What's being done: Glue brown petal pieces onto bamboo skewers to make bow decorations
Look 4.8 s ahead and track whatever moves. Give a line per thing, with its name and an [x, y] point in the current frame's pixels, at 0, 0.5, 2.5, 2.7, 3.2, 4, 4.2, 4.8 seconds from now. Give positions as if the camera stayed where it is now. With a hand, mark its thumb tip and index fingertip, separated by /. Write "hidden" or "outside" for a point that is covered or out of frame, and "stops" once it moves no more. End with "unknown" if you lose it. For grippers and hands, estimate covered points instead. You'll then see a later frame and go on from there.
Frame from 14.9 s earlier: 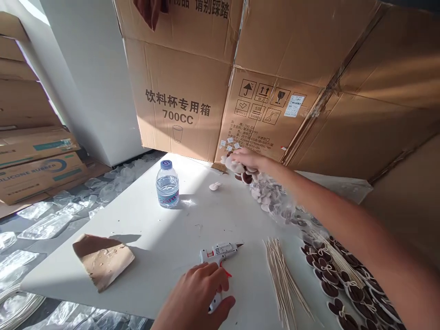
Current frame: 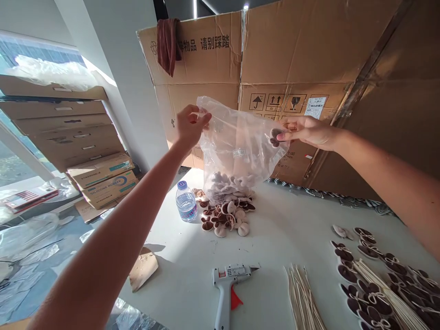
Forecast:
clear plastic bag: [237, 148] [230, 134] outside outside outside stops
left hand: [212, 115]/[204, 117] [202, 87]/[193, 93] [258, 148]/[245, 146] [246, 149]/[240, 149] [253, 179]/[252, 175] [239, 193]/[239, 189] [245, 190]/[246, 184] [253, 201]/[254, 196]
right hand: [274, 138]/[276, 133] [271, 111]/[273, 108] outside outside [330, 205]/[328, 208] [316, 228]/[318, 233] [322, 235]/[322, 239] [348, 284]/[350, 295]

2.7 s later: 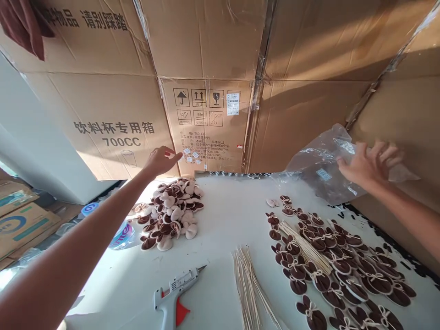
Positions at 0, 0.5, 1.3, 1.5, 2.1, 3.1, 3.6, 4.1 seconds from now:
brown bunny-shaped petal piece: hidden hidden hidden hidden hidden [235, 282] outside outside
thin cream-colored strand: hidden hidden hidden hidden hidden [276, 310] [269, 297] [273, 294]
left hand: [180, 153]/[174, 154] [197, 182]/[197, 178] [185, 201]/[186, 195] [190, 196]/[191, 189] [201, 204]/[202, 198] [230, 270]/[231, 260] outside outside
right hand: [337, 152]/[352, 136] [257, 190]/[257, 193] [250, 214]/[252, 217] [254, 218]/[255, 222] [270, 255]/[273, 264] outside [280, 308]/[279, 318] [291, 302]/[288, 312]

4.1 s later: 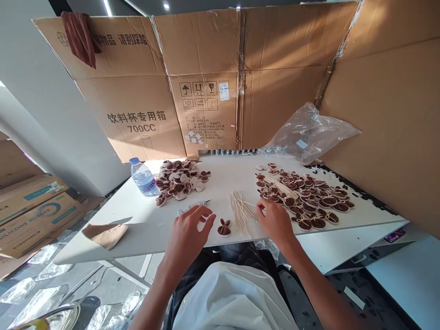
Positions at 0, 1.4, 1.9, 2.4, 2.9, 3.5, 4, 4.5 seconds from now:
thin cream-colored strand: [250, 204] [248, 217] [233, 234] [231, 233] [230, 230] [234, 239] [225, 226] [225, 227]
left hand: [214, 214]/[212, 220] [225, 237]/[228, 248] [225, 237]/[231, 246] [227, 238]/[233, 228] [222, 232]/[225, 236] [241, 254]/[241, 262] [221, 229]/[226, 230] [214, 220]/[216, 221]
right hand: [260, 207]/[258, 212] [262, 214]/[258, 216] [240, 231]/[233, 221] [237, 234]/[235, 239] [238, 232]/[235, 235] [237, 231]/[232, 235] [234, 229]/[227, 233] [239, 228]/[235, 231]

